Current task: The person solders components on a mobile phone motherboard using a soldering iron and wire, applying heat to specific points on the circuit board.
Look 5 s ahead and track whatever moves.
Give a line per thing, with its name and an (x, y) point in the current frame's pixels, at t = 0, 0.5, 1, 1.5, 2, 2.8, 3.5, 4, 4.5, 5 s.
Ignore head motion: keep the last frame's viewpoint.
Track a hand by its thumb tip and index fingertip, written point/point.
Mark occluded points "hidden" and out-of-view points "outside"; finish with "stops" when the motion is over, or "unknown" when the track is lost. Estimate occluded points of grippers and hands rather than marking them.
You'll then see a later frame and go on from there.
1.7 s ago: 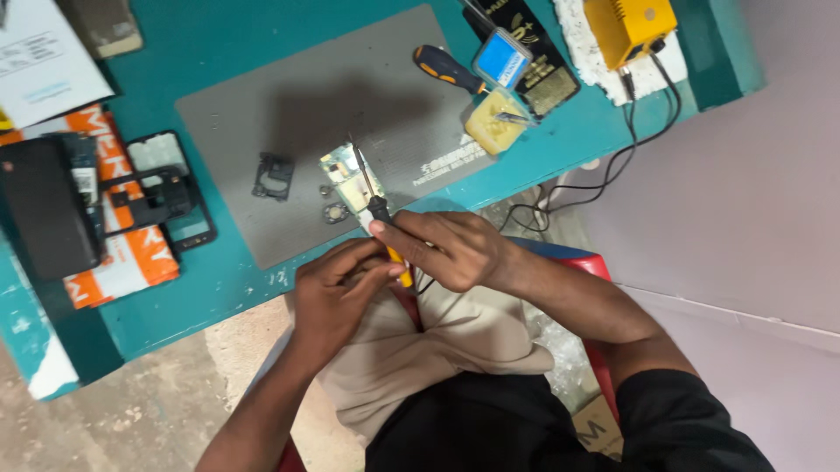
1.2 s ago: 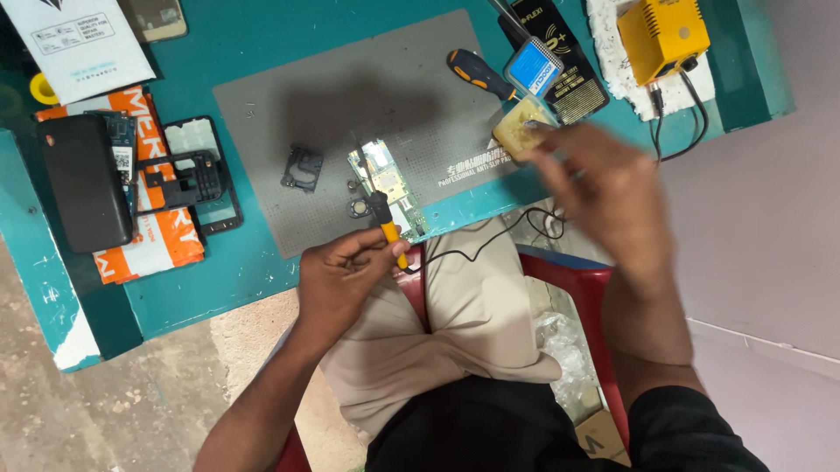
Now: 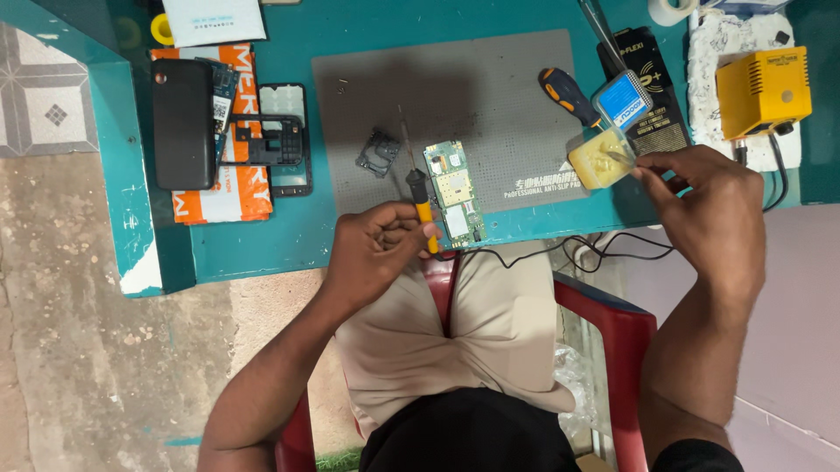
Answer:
small metal blade: (625, 160) (634, 160) (631, 160) (636, 157) (643, 152) (644, 152) (638, 156) stops
right hand: (640, 172)/(648, 161) (651, 168)/(656, 164) (643, 167)/(649, 156) (651, 167)/(653, 158) (660, 164)/(662, 152) (659, 165)/(659, 153) (651, 165)/(658, 164) (664, 164)/(668, 161) (665, 171)/(660, 160) (658, 162)/(660, 153)

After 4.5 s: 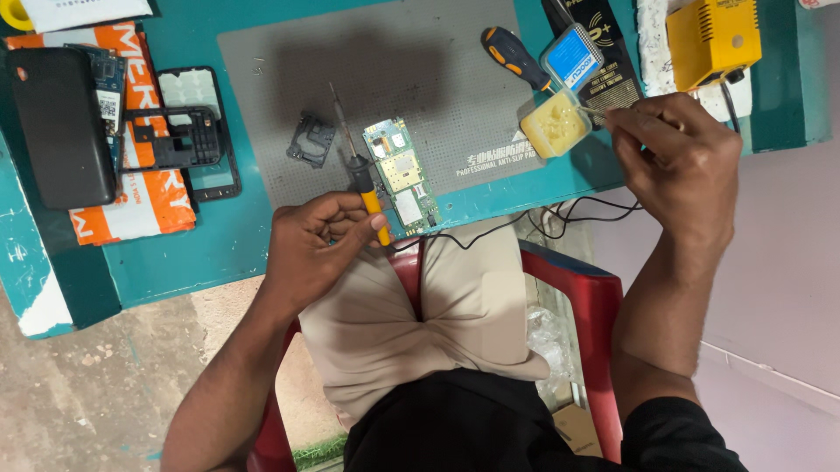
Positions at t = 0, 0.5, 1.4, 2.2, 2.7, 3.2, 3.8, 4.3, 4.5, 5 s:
yellow-handled soldering iron: (367, 190) (368, 191) (365, 201) stops
small metal blade: (597, 113) (595, 115) (392, 157) (391, 178) (391, 180) (390, 180) (391, 182) (395, 160) (392, 160) (389, 162)
left hand: (378, 221)/(377, 205) (378, 222)/(377, 206) (375, 231)/(372, 222) (375, 238)/(371, 232) stops
right hand: (622, 127)/(616, 115) (613, 118)/(615, 108) (417, 166)/(413, 152) (411, 181)/(406, 173) (414, 184)/(404, 174) (415, 185)/(402, 178) (417, 187)/(402, 177) (415, 149)/(403, 147) (412, 150)/(400, 152) (406, 153)/(397, 154)

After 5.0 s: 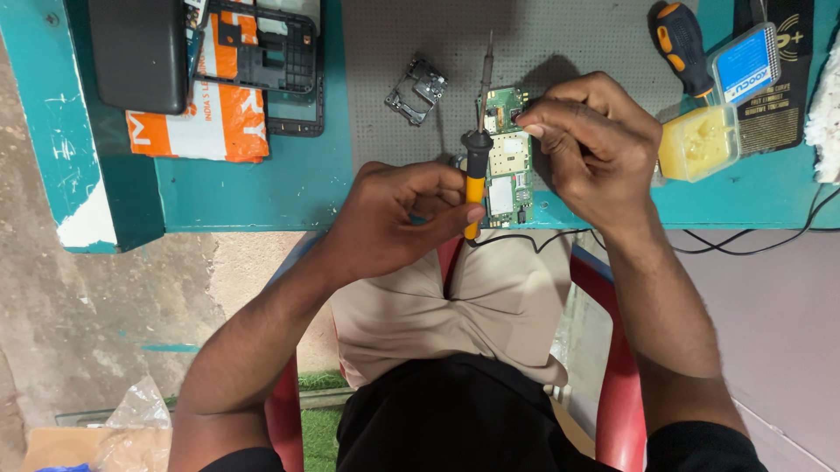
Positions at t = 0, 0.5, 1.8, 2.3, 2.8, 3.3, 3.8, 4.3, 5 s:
right hand: (535, 117)/(527, 116) (525, 123)/(526, 116) (528, 127)/(529, 118) (528, 127)/(529, 118) (530, 127)/(531, 118) (529, 123)/(532, 117) (529, 124)/(532, 115) (529, 130)/(530, 121) (528, 135)/(528, 128)

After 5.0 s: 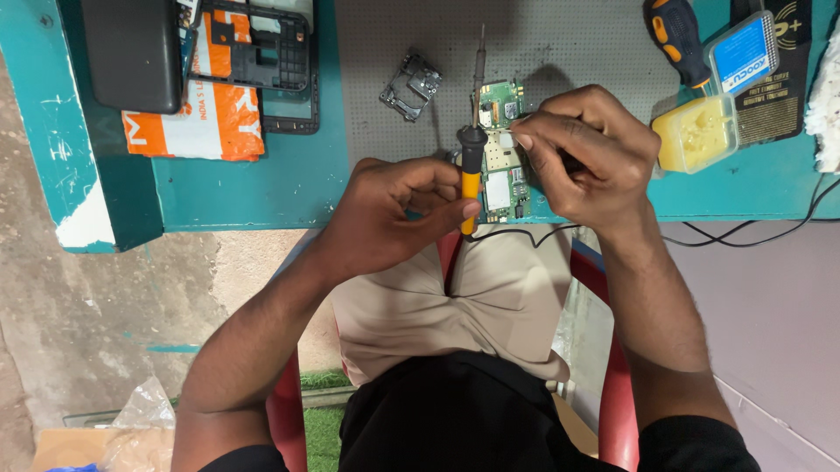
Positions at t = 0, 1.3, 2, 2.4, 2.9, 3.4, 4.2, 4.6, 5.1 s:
small metal blade: (500, 130) (754, 134) (733, 118) (728, 115) (726, 118) (749, 126) (506, 132) (504, 138) (504, 141)
right hand: (522, 130)/(522, 123) (772, 143)/(779, 139) (746, 131)/(759, 121) (739, 130)/(755, 120) (741, 133)/(754, 124) (769, 143)/(780, 132) (544, 139)/(529, 135) (538, 147)/(526, 138) (527, 149)/(521, 138)

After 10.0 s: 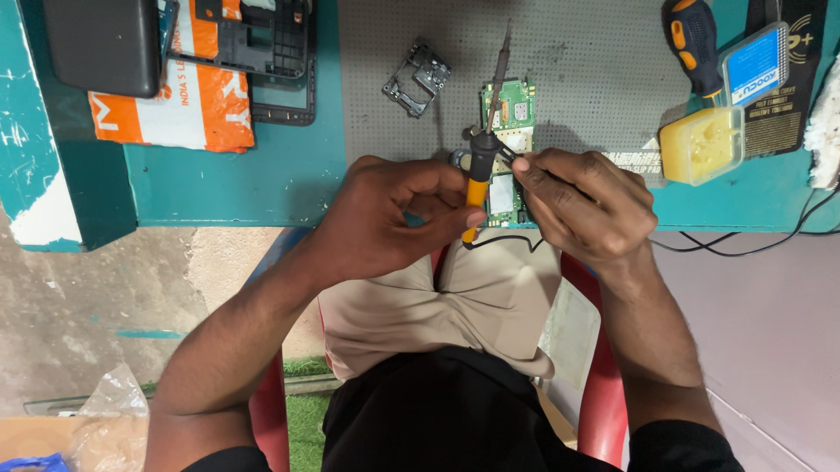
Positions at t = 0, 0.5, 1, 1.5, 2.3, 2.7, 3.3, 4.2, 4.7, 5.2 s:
yellow-handled soldering iron: (479, 174) (478, 174) (479, 175) (478, 176) (477, 177) (485, 180) (509, 222) (598, 189) (581, 185) (577, 185)
small metal blade: (507, 153) (506, 153) (506, 154) (503, 155) (758, 161) (744, 139) stops
left hand: (480, 220)/(469, 206) (478, 218)/(468, 205) (477, 219)/(467, 206) (476, 218)/(469, 207) (478, 219)/(477, 201) (483, 223)/(486, 201) (499, 268)/(503, 235) (465, 159)/(460, 109) (469, 145)/(463, 117) (466, 143)/(463, 122)
right hand: (522, 165)/(520, 160) (523, 164)/(520, 159) (520, 164)/(519, 160) (517, 164)/(517, 160) (791, 174)/(814, 165) (810, 199)/outside (505, 236)/(504, 233) (593, 186)/(613, 171) (575, 181)/(594, 168) (572, 180)/(590, 170)

